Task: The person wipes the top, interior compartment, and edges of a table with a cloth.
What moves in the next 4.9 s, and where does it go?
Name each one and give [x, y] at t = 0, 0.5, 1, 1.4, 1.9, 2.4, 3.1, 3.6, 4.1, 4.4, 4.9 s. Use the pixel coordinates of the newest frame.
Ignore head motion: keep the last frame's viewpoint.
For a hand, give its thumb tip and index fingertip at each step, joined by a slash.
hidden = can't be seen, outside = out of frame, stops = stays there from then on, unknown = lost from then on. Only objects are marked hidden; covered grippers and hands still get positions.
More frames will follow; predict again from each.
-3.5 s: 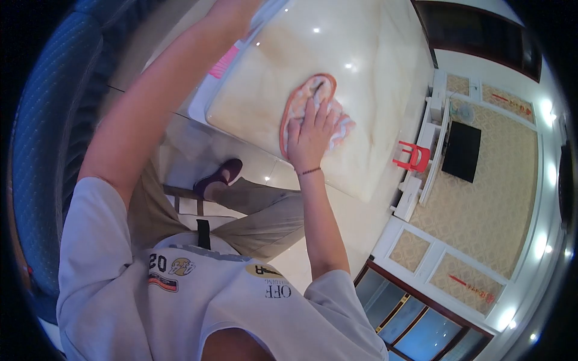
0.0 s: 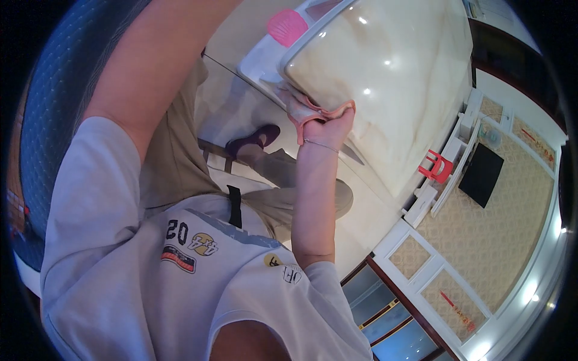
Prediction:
white cloth with orange trim: hidden hidden [284, 39] [335, 3] outside [288, 20] [231, 56] [257, 51] [268, 47] [287, 41] [281, 55]
pink fly swatter: [288, 31] [288, 31] [288, 31] [288, 31] [288, 31] [288, 31] [288, 31] [288, 31] [308, 5] [320, 4] [337, 10]

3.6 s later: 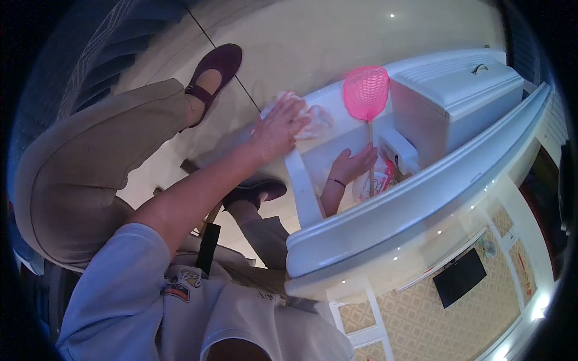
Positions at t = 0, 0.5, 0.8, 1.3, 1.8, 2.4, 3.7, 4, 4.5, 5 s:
white cloth with orange trim: [298, 118] [316, 111] [344, 111] [328, 124] [349, 147] [331, 159] [372, 107] [372, 104] [365, 113] [331, 119]
pink fly swatter: [367, 99] [401, 111] [416, 117] [430, 146] [430, 147] [428, 143] [422, 143] [423, 146] [419, 141] [416, 144]
left hand: [298, 131]/[305, 116] [329, 131]/[342, 121] [361, 135]/[369, 126] [323, 147]/[328, 144] [344, 163]/[350, 160] [319, 183]/[327, 180] [372, 127]/[374, 125] [369, 122]/[373, 122] [362, 134]/[365, 133] [335, 140]/[340, 137]
right hand: [350, 151]/[370, 144] [379, 150]/[384, 146] [380, 156]/[386, 154] [385, 165]/[388, 163] [382, 167]/[384, 166] [381, 163]/[384, 163] [377, 166]/[380, 164] [375, 169]/[380, 165] [376, 165]/[376, 163] [373, 168]/[374, 166]

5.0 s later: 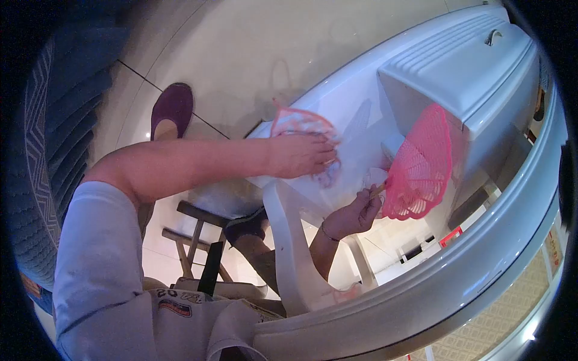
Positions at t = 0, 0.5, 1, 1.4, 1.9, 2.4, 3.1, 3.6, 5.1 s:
white cloth with orange trim: [307, 142] [350, 105] [295, 168] [295, 168] [295, 168] [295, 168] [295, 168] [295, 168] [342, 103]
left hand: [318, 165]/[324, 159] [356, 130]/[365, 121] [319, 161]/[334, 145] [330, 128]/[347, 106] [328, 129]/[343, 110] [328, 129]/[340, 110] [330, 128]/[345, 108] [330, 127]/[336, 115] [340, 120]/[354, 108]

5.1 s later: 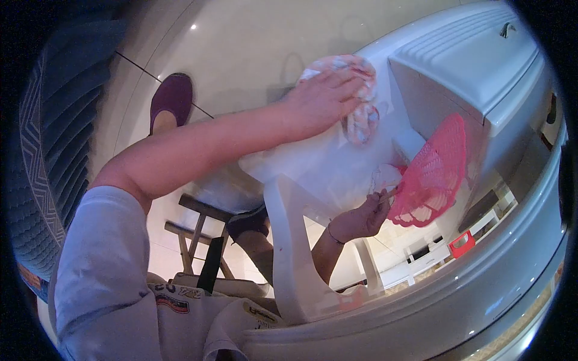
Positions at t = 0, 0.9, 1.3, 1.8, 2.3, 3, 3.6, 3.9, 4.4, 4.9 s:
white cloth with orange trim: [348, 93] [382, 70] [359, 75] [368, 82] [275, 145] [378, 80] [276, 154] [305, 131] [301, 126] [314, 163]
pink fly swatter: [426, 175] [419, 168] [422, 170] [418, 168] [429, 162] [421, 158] [424, 145] [419, 147] [417, 152] [427, 159]
left hand: [346, 112]/[361, 99] [376, 75]/[389, 59] [359, 58]/[370, 54] [351, 72]/[373, 66] [265, 149]/[276, 138] [365, 75]/[377, 69] [252, 161]/[261, 150] [287, 134]/[297, 120] [301, 158]/[316, 137] [298, 125]/[296, 110]

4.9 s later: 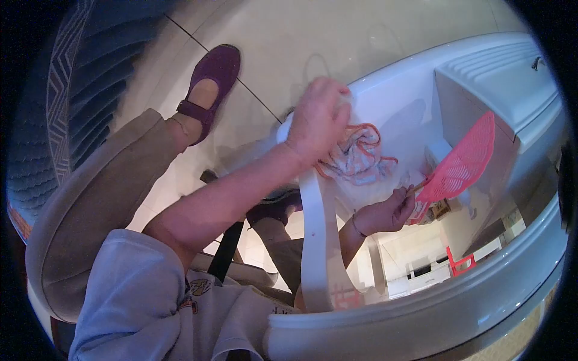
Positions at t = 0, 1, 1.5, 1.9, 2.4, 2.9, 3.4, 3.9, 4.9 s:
white cloth with orange trim: [350, 154] [350, 154] [350, 154] [350, 154] [375, 121] [354, 130] [413, 120] [384, 105] [410, 94]
left hand: [345, 111]/[345, 97] [348, 99]/[343, 89] [349, 97]/[346, 93] [341, 111]/[341, 87] [359, 136]/[385, 115] [337, 146]/[363, 124] [413, 124]/[427, 111] [365, 101]/[382, 78] [413, 87]/[432, 75]

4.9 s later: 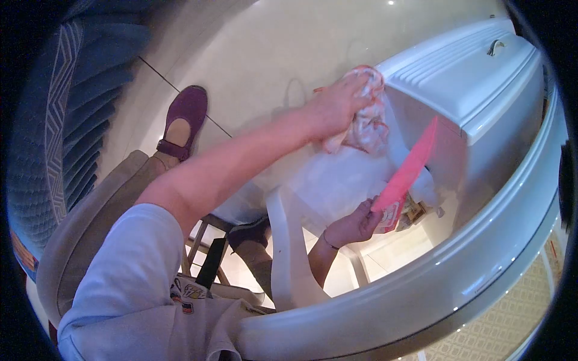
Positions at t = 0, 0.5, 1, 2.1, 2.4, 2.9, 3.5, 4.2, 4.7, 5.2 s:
white cloth with orange trim: [361, 113] [365, 104] [326, 121] [311, 143] [285, 162] [307, 193] [325, 223] [313, 212] [308, 206] [320, 221]
pink fly swatter: [406, 171] [396, 159] [386, 145] [361, 122] [352, 115] [375, 121] [395, 122] [398, 125] [383, 128] [398, 129]
left hand: [363, 106]/[380, 91] [367, 92]/[379, 79] [326, 127]/[339, 108] [296, 138]/[315, 124] [269, 163]/[284, 154] [295, 200]/[296, 193] [314, 223]/[320, 221] [308, 215]/[315, 214] [307, 212]/[312, 212] [313, 222]/[318, 217]
right hand: [369, 202]/[373, 197] [367, 199]/[373, 193] [367, 200]/[375, 193] [362, 185]/[371, 176] [364, 181]/[372, 172] [369, 185]/[376, 180] [375, 188]/[382, 181] stops

